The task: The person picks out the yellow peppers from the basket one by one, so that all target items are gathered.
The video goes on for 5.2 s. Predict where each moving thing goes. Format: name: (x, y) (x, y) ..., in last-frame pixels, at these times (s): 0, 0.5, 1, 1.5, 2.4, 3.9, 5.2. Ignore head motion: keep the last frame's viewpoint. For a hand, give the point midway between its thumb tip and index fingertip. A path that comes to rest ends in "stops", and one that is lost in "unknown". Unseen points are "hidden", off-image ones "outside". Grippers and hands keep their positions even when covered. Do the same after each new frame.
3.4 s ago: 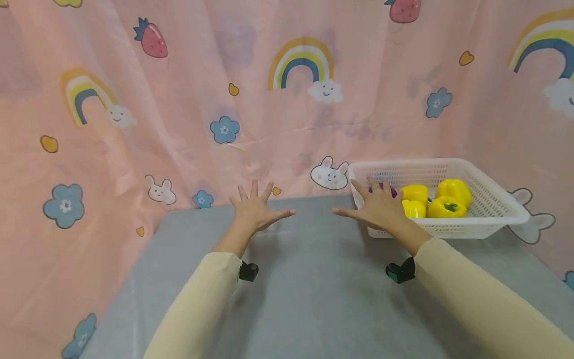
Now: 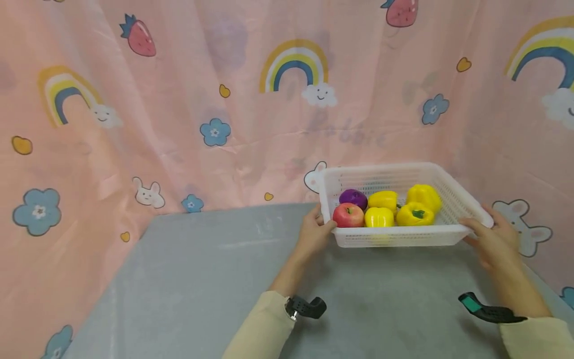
white plastic basket: (401, 205) (370, 207) (341, 211) (311, 214) (303, 214) stops
left hand: (336, 211) (306, 213) (281, 218) (253, 222) (245, 223) (245, 222) (294, 203)

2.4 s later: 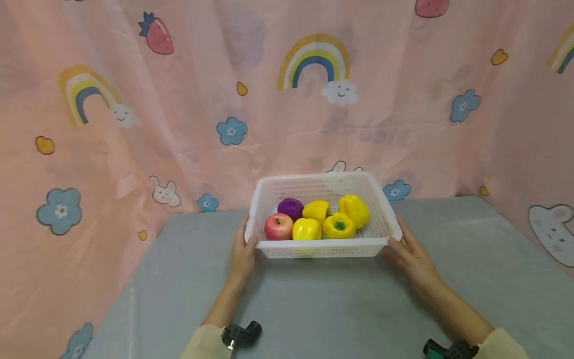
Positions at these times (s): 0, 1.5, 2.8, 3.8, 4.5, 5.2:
yellow bell pepper: (307, 230) (307, 230) (307, 230) (312, 231) (309, 227) (288, 211)
left hand: (262, 224) (262, 224) (313, 205) (324, 220) (321, 217) (296, 202)
right hand: (398, 225) (393, 205) stops

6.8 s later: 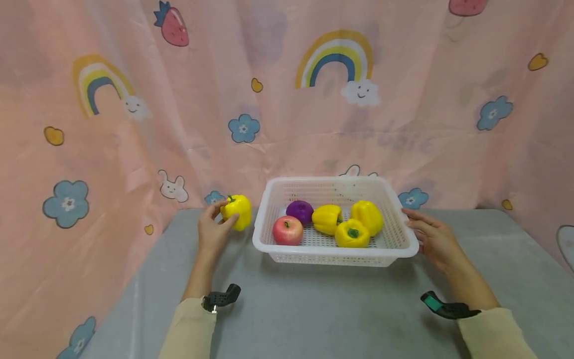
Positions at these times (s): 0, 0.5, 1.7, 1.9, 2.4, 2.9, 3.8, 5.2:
left hand: (242, 207) (243, 214) (246, 219) (245, 218) (242, 209) (258, 203) (309, 196) (365, 216)

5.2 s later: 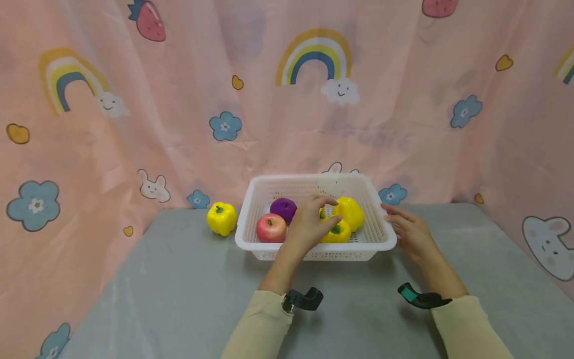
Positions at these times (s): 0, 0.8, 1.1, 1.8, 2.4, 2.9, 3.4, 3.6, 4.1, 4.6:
yellow bell pepper: (336, 231) (337, 231) (338, 230) (339, 229) (337, 225) (333, 215) (309, 211) (292, 215) (244, 210) (242, 210)
left hand: (346, 212) (353, 227) (351, 227) (350, 225) (349, 220) (345, 208) (320, 204) (303, 206) (255, 204) (252, 201)

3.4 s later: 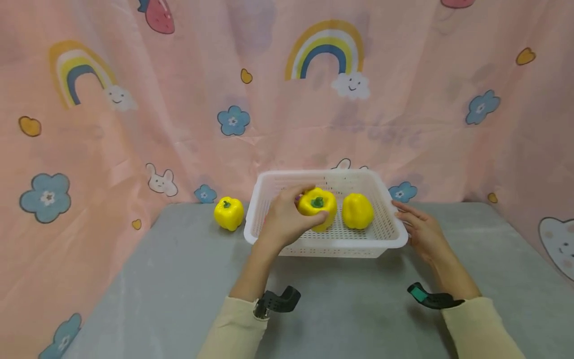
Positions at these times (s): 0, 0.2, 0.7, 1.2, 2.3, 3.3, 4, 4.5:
yellow bell pepper: (317, 207) (300, 211) (251, 206) (249, 206) (249, 201) (218, 197) (198, 200) (199, 208)
left hand: (329, 201) (312, 203) (263, 200) (259, 197) (263, 197) (235, 193) (212, 195) (214, 201)

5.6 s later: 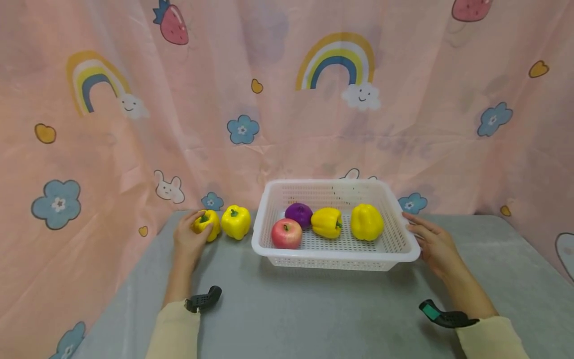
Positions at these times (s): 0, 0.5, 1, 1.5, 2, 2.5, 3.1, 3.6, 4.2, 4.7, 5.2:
left hand: (217, 217) (222, 217) (220, 215) (220, 200) (243, 196) (293, 193) (337, 198) (340, 206) (336, 211) (346, 212) (347, 215)

